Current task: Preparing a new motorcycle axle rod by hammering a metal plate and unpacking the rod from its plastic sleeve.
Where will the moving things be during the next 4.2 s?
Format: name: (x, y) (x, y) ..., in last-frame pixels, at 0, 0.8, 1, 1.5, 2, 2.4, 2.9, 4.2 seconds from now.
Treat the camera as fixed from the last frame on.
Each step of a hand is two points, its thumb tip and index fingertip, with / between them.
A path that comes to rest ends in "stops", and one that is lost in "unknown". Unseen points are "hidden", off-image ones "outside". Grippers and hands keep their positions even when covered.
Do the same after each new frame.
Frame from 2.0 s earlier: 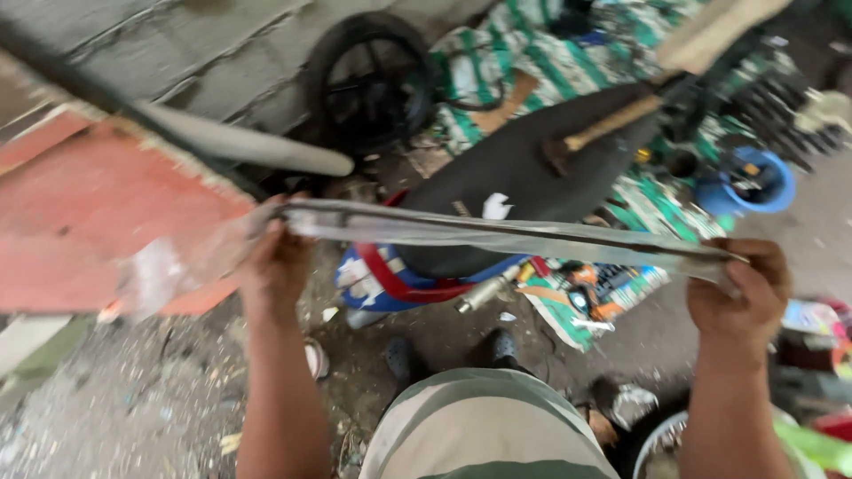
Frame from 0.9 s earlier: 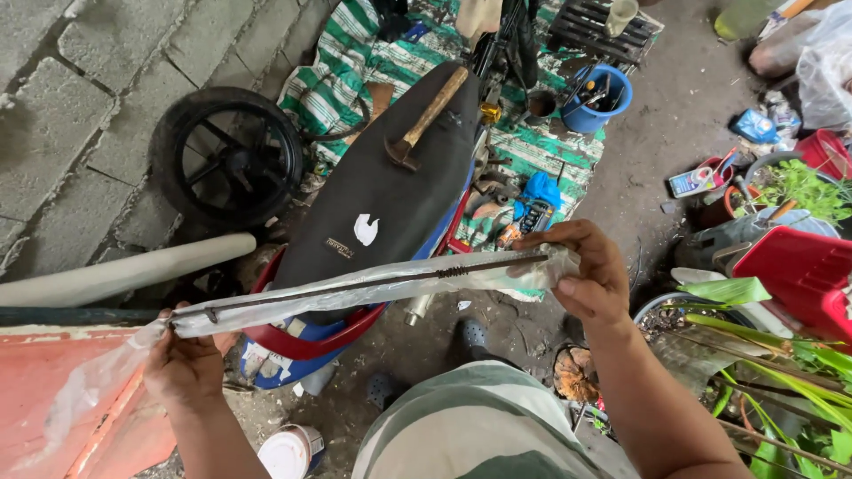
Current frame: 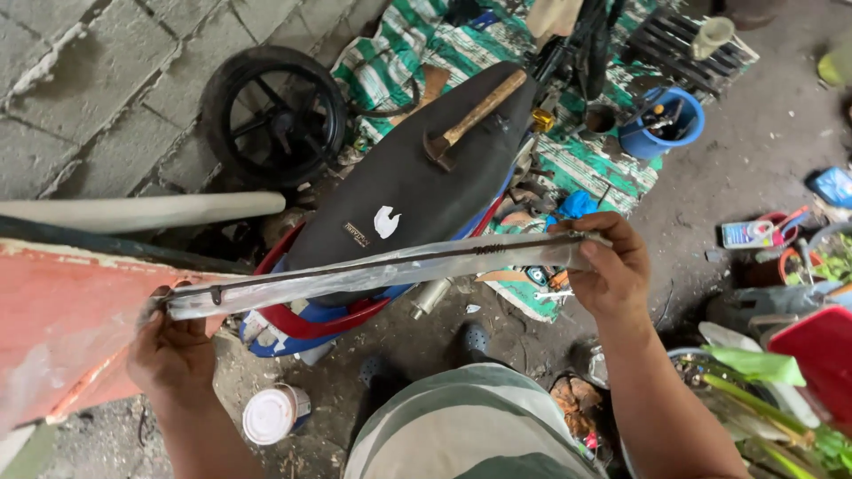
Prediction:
clear plastic sleeve: (313, 285) (263, 233) (278, 203) (297, 160) (288, 170) (276, 181) (281, 175) (192, 216)
dark rusty metal rod: (373, 265) hidden hidden hidden hidden hidden hidden (279, 277)
shiny steel rod with spring: (373, 274) (338, 241) (347, 227) (366, 199) (356, 203) (350, 212) (361, 212) (289, 264)
left hand: (159, 317)/(163, 293) (109, 210)/(127, 206) (133, 149)/(143, 172) (177, 80)/(176, 101) (149, 89)/(153, 111) (137, 112)/(141, 123) (145, 154)/(148, 145) (71, 166)/(82, 158)
right hand: (585, 240)/(578, 224) (546, 251)/(538, 252) (553, 269)/(540, 270) (563, 273)/(550, 272) (551, 262)/(536, 261) (544, 258)/(534, 260) (554, 254)/(547, 259) (469, 326)/(458, 312)

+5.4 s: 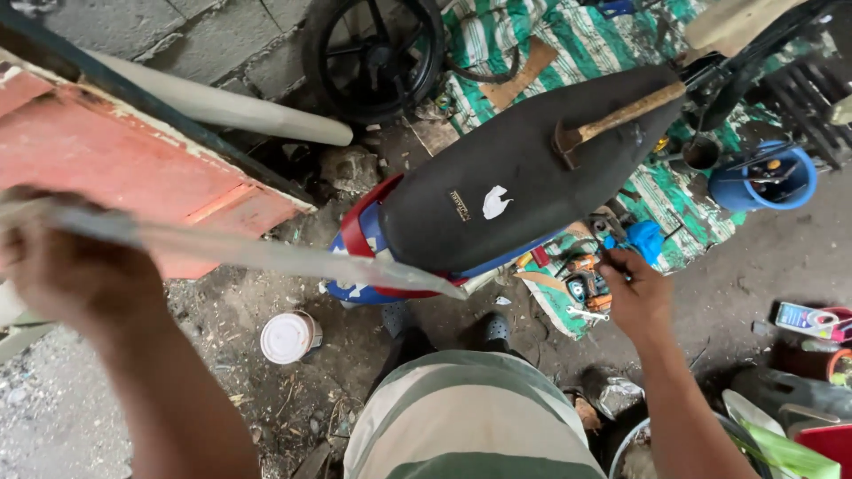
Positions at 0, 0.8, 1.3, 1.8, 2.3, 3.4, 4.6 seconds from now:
clear plastic sleeve: (200, 245) (238, 257) (284, 222) (433, 202) (481, 199) (466, 155) (418, 105)
dark rusty metal rod: (575, 200) (539, 169) stops
shiny steel rod with spring: (253, 253) (303, 260) (338, 230) (469, 224) (510, 222) (482, 183) (464, 177)
left hand: (56, 206)/(46, 197) (50, 222)/(38, 234) (107, 172)/(100, 172) (265, 109)/(278, 92) (295, 59)/(292, 67) (402, 65)/(406, 72) (300, 12)/outside
right hand: (606, 269)/(608, 254) (551, 242)/(566, 231) (576, 278)/(559, 256) (665, 331)/(666, 323) (686, 362)/(699, 360) (611, 341)/(604, 328) (564, 338)/(561, 358)

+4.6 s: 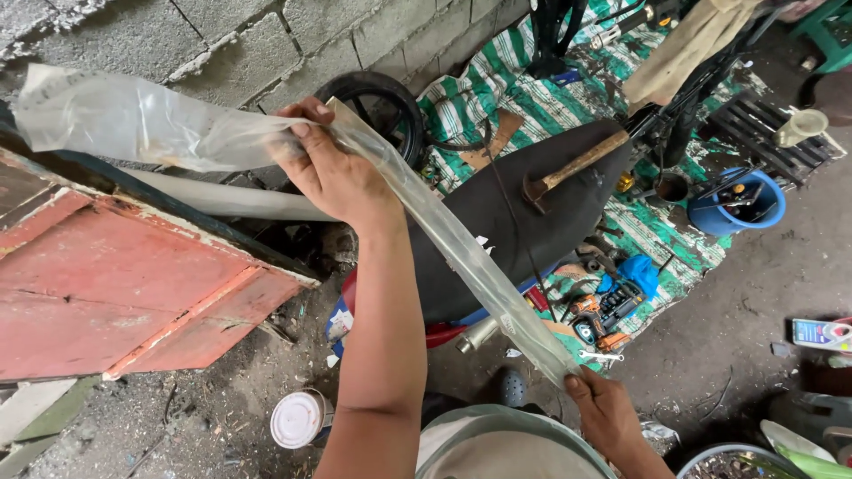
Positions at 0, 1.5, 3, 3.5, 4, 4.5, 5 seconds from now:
clear plastic sleeve: (399, 180) (475, 205) (710, 376) (668, 305) (687, 294) (611, 306) (611, 306)
shiny steel rod with spring: (446, 233) (444, 168) (153, 125) (246, 180) (340, 235) (479, 229) (523, 219)
left hand: (299, 125)/(292, 113) (297, 76)/(291, 67) outside unknown
right hand: (570, 376)/(571, 397) (579, 327)/(571, 344) (759, 380)/(760, 376) (715, 303)/(704, 323) (758, 338)/(772, 327) (627, 321)/(603, 333) (622, 341)/(603, 329)

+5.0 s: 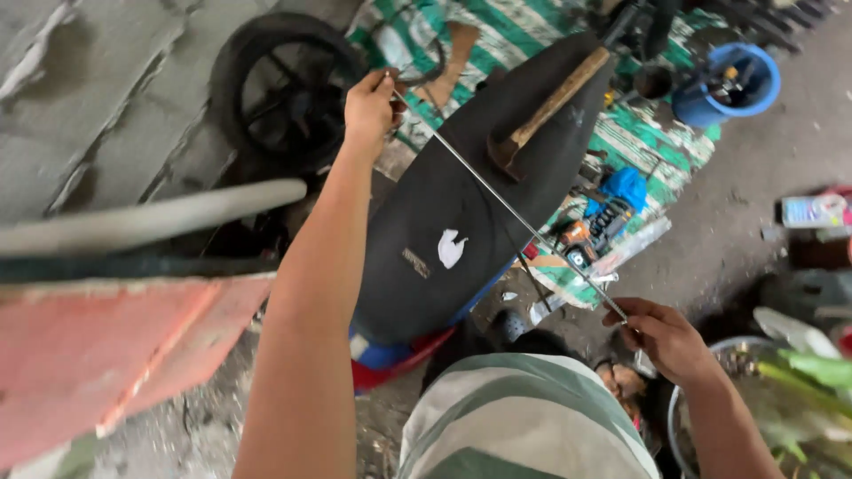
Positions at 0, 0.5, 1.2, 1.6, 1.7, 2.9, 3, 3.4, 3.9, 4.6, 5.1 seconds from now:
dark rusty metal rod: (490, 216) (478, 188) (482, 198) (482, 200) (479, 194) (480, 198) (479, 198) (484, 190) stops
shiny steel rod with spring: (503, 202) (493, 175) (484, 193) (486, 193) (482, 188) (481, 196) (480, 197) (483, 193) stops
left hand: (387, 77)/(399, 74) (413, 58)/(415, 68) (417, 81)/(417, 86) (404, 92)/(405, 88) (402, 93)/(401, 88) (380, 104)/(378, 99) (381, 105)/(379, 98) (382, 100)/(381, 100) stops
right hand: (632, 320)/(609, 305) (581, 302)/(577, 286) (561, 325)/(555, 310) (573, 316)/(575, 304) (574, 318)/(576, 302) (591, 314)/(595, 295) (588, 314)/(594, 296) (593, 310)/(591, 296) stops

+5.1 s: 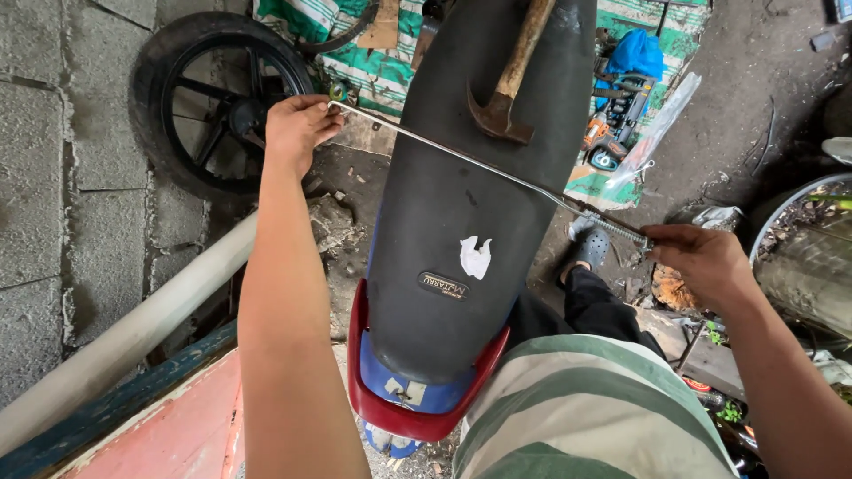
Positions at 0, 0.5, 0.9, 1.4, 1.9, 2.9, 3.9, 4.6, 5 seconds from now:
dark rusty metal rod: (485, 162) (487, 164) (491, 167) (490, 168) (480, 165) (519, 175) stops
shiny steel rod with spring: (485, 166) (488, 169) (492, 175) (494, 186) (496, 164) (793, 15) (792, 152) (674, 201) (676, 205)
left hand: (324, 103)/(328, 102) (324, 107)/(331, 101) (328, 106)/(336, 101) (329, 115)/(334, 99) (334, 111)/(339, 98) (746, 148)/(739, 140) (729, 322)/(690, 294) (589, 383)/(577, 363) (604, 382)/(590, 370)
right hand: (650, 253)/(648, 235) (650, 256)/(652, 227) (631, 272)/(639, 249) (628, 267)/(619, 253) (639, 270)/(632, 266) (782, 222)/(757, 204) (764, 89)/(763, 94) (686, 124)/(683, 132) (676, 144)/(673, 159)

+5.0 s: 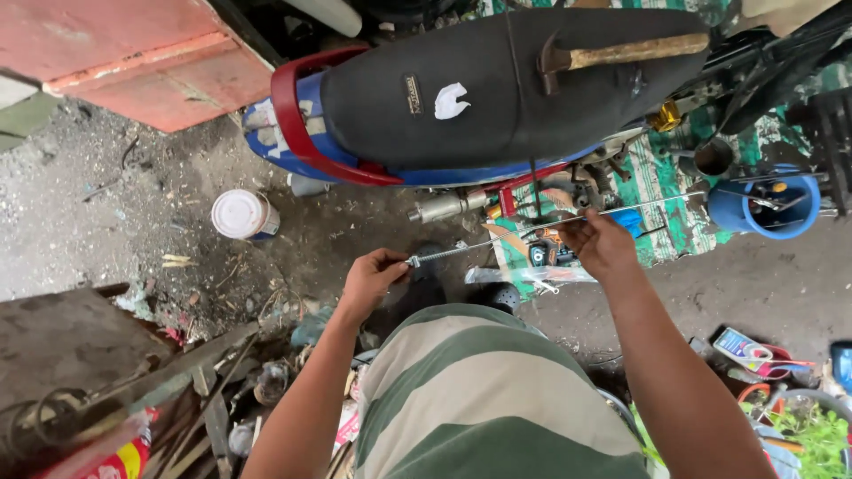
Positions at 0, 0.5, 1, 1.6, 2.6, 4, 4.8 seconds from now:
dark rusty metal rod: (520, 100) (520, 100) (520, 100) (520, 100) (520, 100) (552, 185) (523, 150)
shiny steel rod with spring: (559, 222) (558, 233) (560, 230) (559, 236) (595, 221) (402, 63) (395, 58)
left hand: (406, 266)/(406, 257) (410, 279)/(412, 270) (410, 274)/(410, 264) (405, 271)/(403, 262) (460, 272)/(450, 258) (367, 167)/(359, 160) (365, 139)/(352, 125)
right hand: (594, 208)/(584, 212) (585, 226)/(579, 224) (590, 229)/(584, 220) (586, 233)/(578, 226) (605, 215)/(602, 214) (591, 265)/(570, 252) (621, 316)/(592, 304)

